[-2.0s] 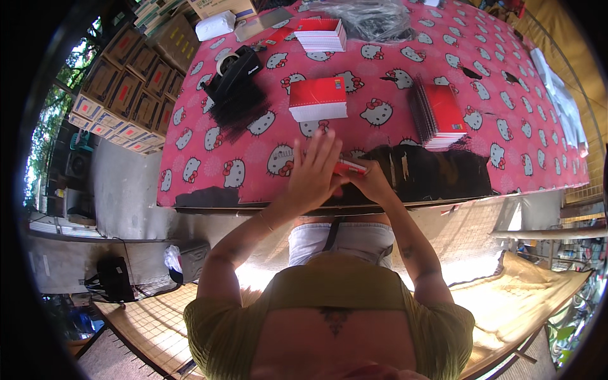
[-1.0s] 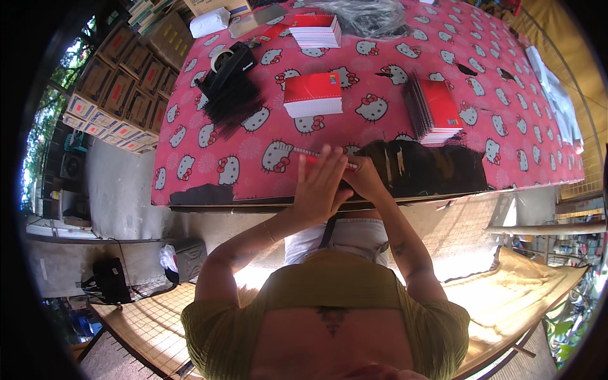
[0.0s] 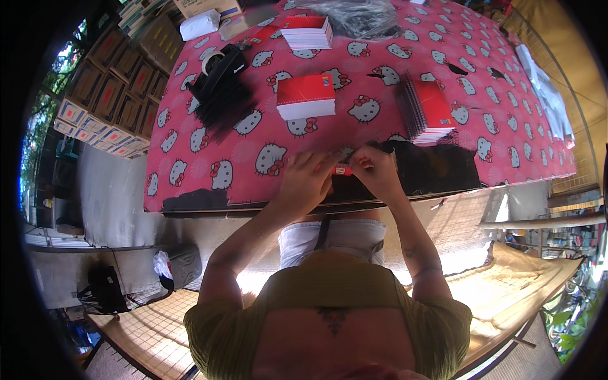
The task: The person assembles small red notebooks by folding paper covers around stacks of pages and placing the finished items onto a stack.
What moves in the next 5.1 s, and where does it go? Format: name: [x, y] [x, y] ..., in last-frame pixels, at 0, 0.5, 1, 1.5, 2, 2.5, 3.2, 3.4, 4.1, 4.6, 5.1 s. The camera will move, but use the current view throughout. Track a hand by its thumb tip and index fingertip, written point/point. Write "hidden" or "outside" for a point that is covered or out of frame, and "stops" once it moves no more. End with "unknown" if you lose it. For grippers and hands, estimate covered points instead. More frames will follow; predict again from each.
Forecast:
small red notebook: [338, 169] [450, 85] [427, 101] [428, 95] [431, 104] [426, 96] [431, 101] stops
small red notebook: [305, 88] [305, 88] [305, 88] [305, 88] [305, 88] [305, 88] [345, 143] [338, 149] [337, 151] [342, 155] [346, 155]
left hand: [330, 172]/[337, 162] [449, 102]/[459, 88] [421, 84]/[426, 74] [432, 77]/[417, 79] [416, 81]/[403, 82] [421, 94]/[405, 89] [333, 146]/[340, 131] [298, 127]/[295, 115] [292, 154]/[291, 143] [309, 156]/[306, 141] [316, 160]/[312, 146]
right hand: [352, 163]/[351, 157] [466, 112]/[466, 89] [436, 98]/[442, 91] [423, 107]/[430, 97] [462, 86]/[460, 84] [435, 92]/[423, 96] [347, 145]/[355, 115] [343, 152]/[348, 133] [342, 155]/[337, 145] [351, 157]/[348, 148] [356, 158]/[353, 148]

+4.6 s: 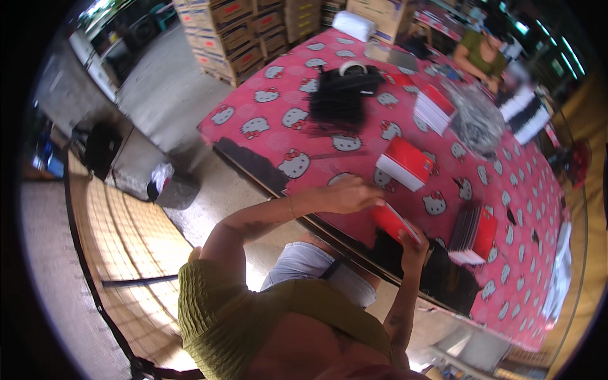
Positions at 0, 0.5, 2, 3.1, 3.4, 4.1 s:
small red notebook: [395, 223] [400, 225] [388, 231] [392, 232] [389, 231] [368, 225]
black spiral binding coil: hidden hidden [390, 208] [404, 219] [403, 223] [378, 219]
left hand: [380, 209]/[384, 196] [382, 216]/[385, 203] [383, 215]/[393, 210] [385, 227]/[403, 198] [389, 231]/[402, 188] [362, 255]/[371, 222]
right hand: [402, 230]/[404, 222] [404, 234]/[407, 225] [398, 241]/[401, 229] [403, 239]/[407, 226] [400, 238]/[404, 224] [378, 237]/[381, 225]

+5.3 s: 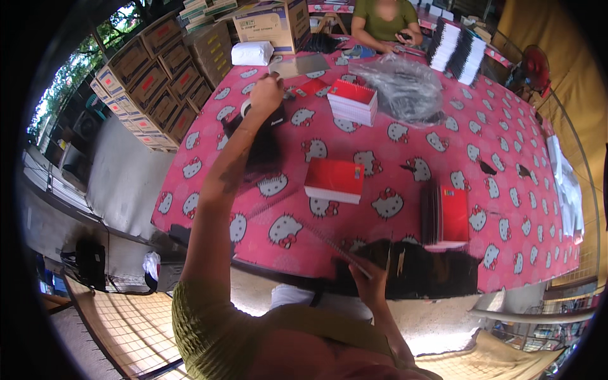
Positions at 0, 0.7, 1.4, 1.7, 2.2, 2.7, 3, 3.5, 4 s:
small red notebook: [344, 256] [349, 252] [358, 246] [355, 246] [347, 253] [345, 251] [345, 252] [348, 254] [353, 263]
blue-handled pliers: hidden [294, 68] [293, 227] [287, 225] [340, 289] [339, 288] [340, 287] [302, 240] [287, 237]
black spiral binding coil: [329, 242] [335, 237] [353, 229] [351, 230] [338, 240] [336, 238] [336, 238] [345, 248] hidden
left hand: [280, 81]/[277, 76] [305, 81]/[305, 78] [290, 238]/[286, 223] [296, 246]/[294, 223] [338, 282]/[353, 280] [340, 274]/[353, 287] [344, 272]/[355, 285] [310, 248]/[310, 234] [357, 278]/[361, 238]
right hand: [352, 266]/[352, 256] [356, 266]/[358, 256] [366, 251]/[371, 240] [361, 254]/[368, 244] [352, 261]/[357, 250] [357, 263]/[357, 252] [357, 265]/[356, 252] [351, 260]/[359, 247] [345, 269]/[346, 257]

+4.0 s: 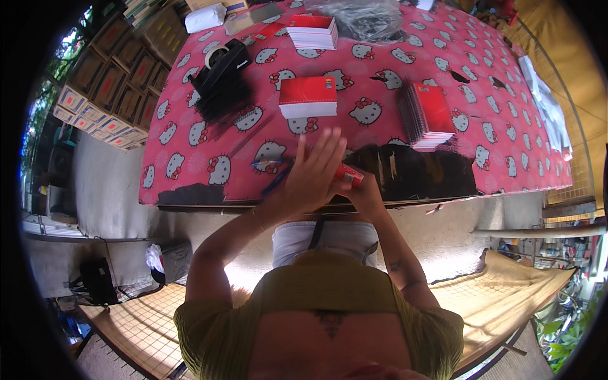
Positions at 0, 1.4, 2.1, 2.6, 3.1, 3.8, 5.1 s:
small red notebook: [343, 173] [339, 163] [333, 163] [337, 160] [332, 158] [318, 149] [330, 158]
left hand: [351, 187]/[344, 143] [335, 165]/[331, 156] [335, 165]/[329, 140] [337, 164]/[332, 155] [336, 165]/[334, 143] [347, 187]/[336, 148] [334, 154]/[332, 148]
right hand: [336, 182]/[334, 171] outside [343, 167]/[342, 160] [345, 163]/[343, 154] stops

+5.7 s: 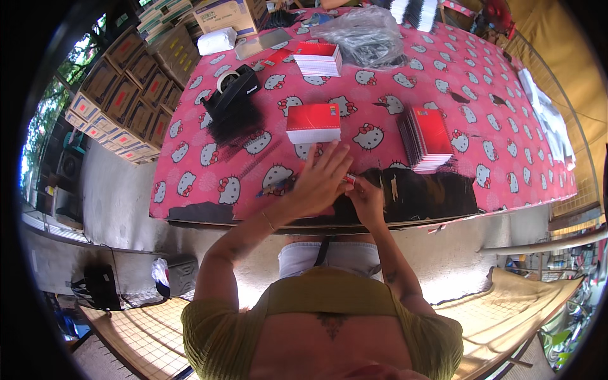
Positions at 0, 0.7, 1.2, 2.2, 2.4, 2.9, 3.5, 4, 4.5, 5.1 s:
small red notebook: [344, 179] [343, 184] [340, 186] [350, 183] [344, 179] [428, 128] [433, 131] stops
small red notebook: [313, 117] [313, 117] [313, 117] [313, 117] [313, 117] [313, 117] [313, 117] [358, 177] [347, 176] [345, 178]
black spiral binding coil: [259, 159] [259, 159] [259, 159] [259, 159] [259, 159] [259, 159] [259, 159] [259, 159] [267, 146] [305, 165]
left hand: [348, 184]/[349, 159] [346, 181]/[348, 174] [344, 184]/[345, 176] [346, 185]/[352, 174] [336, 180]/[342, 171] [411, 137]/[426, 133] [368, 133]/[379, 122] [341, 177]/[350, 165] [271, 150]/[268, 143] [306, 171]/[303, 166]
right hand: [348, 187]/[348, 181] [349, 186]/[348, 177] [358, 180]/[354, 176] [359, 183]/[359, 172] [381, 175]/[386, 163] [448, 149]/[447, 137] [460, 149]/[460, 139] [357, 175]/[367, 156] [351, 179]/[357, 171] [350, 182]/[351, 173]

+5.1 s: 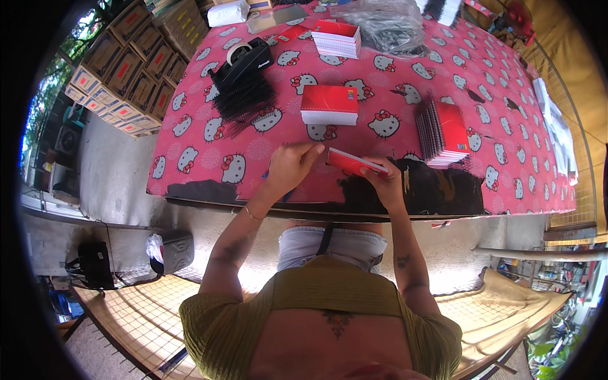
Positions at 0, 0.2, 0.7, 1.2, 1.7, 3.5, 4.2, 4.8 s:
small red notebook: [356, 163] [356, 163] [356, 163] [363, 167] [364, 169] [364, 179] [368, 183] [458, 89]
black spiral binding coil: [318, 147] [321, 147] [338, 150] [352, 147] [360, 152] hidden hidden hidden
left hand: [318, 153]/[315, 148] [321, 151]/[316, 146] [336, 153]/[335, 144] [352, 197]/[343, 158] [357, 205]/[351, 166] [366, 179]/[369, 169] [366, 182]/[372, 173] [455, 100]/[454, 85]

